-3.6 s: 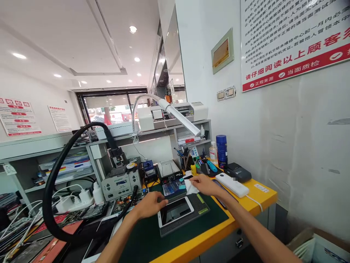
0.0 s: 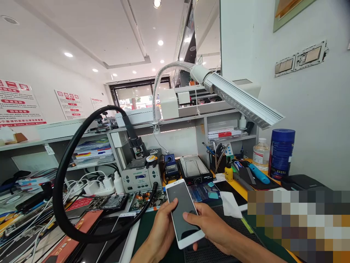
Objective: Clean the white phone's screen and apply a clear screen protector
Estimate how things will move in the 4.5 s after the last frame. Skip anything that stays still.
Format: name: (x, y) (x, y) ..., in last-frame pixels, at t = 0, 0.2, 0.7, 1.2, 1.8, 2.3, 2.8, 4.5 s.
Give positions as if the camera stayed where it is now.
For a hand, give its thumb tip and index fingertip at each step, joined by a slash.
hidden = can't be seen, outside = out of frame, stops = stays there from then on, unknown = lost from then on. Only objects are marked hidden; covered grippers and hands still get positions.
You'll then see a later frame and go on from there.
white smartphone: (184, 213) (184, 212) (182, 211) (178, 212) (182, 219) (184, 223) (185, 226) hidden
white cleaning cloth: (231, 204) (231, 204) (231, 204) (231, 204) (218, 191) (196, 201) (201, 198) (207, 206)
left hand: (180, 198)/(183, 196) (180, 198)/(183, 196) (180, 197)/(191, 197) (177, 199)/(187, 199) (182, 203)/(196, 209) (187, 207)/(198, 214) (189, 209)/(199, 216) unknown
right hand: (181, 210)/(177, 213) (181, 210)/(177, 213) (179, 211)/(178, 213) (216, 184)/(224, 190) (217, 189)/(218, 191) (193, 196)/(190, 198) (196, 194)/(195, 197) (196, 195)/(199, 199)

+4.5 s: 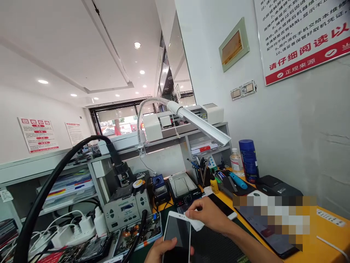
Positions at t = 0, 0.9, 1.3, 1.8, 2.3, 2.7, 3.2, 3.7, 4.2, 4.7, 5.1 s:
white smartphone: hidden (171, 248) (176, 258) outside outside outside (167, 256) (163, 246) (159, 239) (160, 238) (157, 237)
white cleaning cloth: (195, 222) (188, 248) (190, 216) (177, 228) (172, 231) (162, 239) outside outside outside outside (156, 258)
right hand: (185, 213)/(189, 218) (179, 243)/(186, 239) (185, 207)/(186, 211) (181, 225)/(171, 225) (177, 229)/(169, 228) (172, 257)/(158, 237) outside outside outside outside outside

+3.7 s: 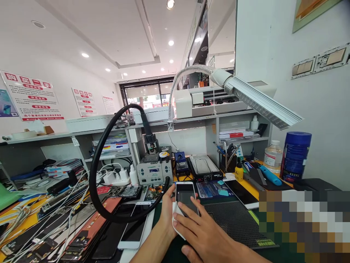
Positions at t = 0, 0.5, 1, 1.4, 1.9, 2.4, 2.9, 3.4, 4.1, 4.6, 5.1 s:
white smartphone: (185, 207) (183, 201) (183, 201) (181, 199) (181, 198) (182, 200) (184, 202) (191, 212) (196, 223) (194, 213) (190, 207)
white cleaning cloth: (177, 215) (180, 218) (180, 217) (185, 213) (189, 211) (183, 217) (191, 205) (199, 187) (199, 194) (202, 193) (212, 191)
right hand: (185, 248)/(172, 226) (198, 236)/(183, 223) (194, 243)/(180, 225) (198, 231)/(187, 222) (206, 228)/(192, 216) (202, 238)/(187, 227) (205, 223)/(191, 205) (209, 204)/(199, 185) (209, 208)/(197, 192) (210, 198)/(201, 190) (214, 185)/(208, 185)

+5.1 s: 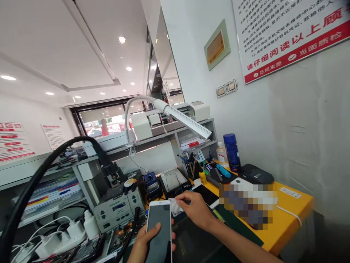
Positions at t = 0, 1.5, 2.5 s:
white cleaning cloth: (176, 206) (206, 194) (206, 194)
right hand: (179, 199)/(175, 200) (168, 232)/(175, 246) (169, 229)/(176, 238)

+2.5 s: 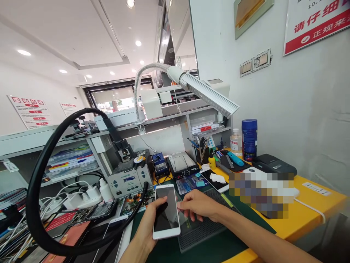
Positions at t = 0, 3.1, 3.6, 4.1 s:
right hand: (176, 205)/(182, 213) (199, 162)/(202, 163) stops

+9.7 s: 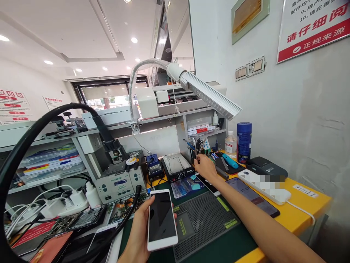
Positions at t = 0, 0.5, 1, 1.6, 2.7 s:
white smartphone: (161, 218) (169, 216) (167, 206) (178, 205) (190, 217)
left hand: (159, 195)/(168, 196) (157, 195)/(171, 196) (150, 192)/(170, 188) (148, 190)/(166, 194) (160, 193)/(167, 205)
right hand: (195, 160)/(196, 157) (192, 160)/(191, 163) (173, 233)/(170, 186) (195, 222)/(174, 189) (208, 230)/(185, 205)

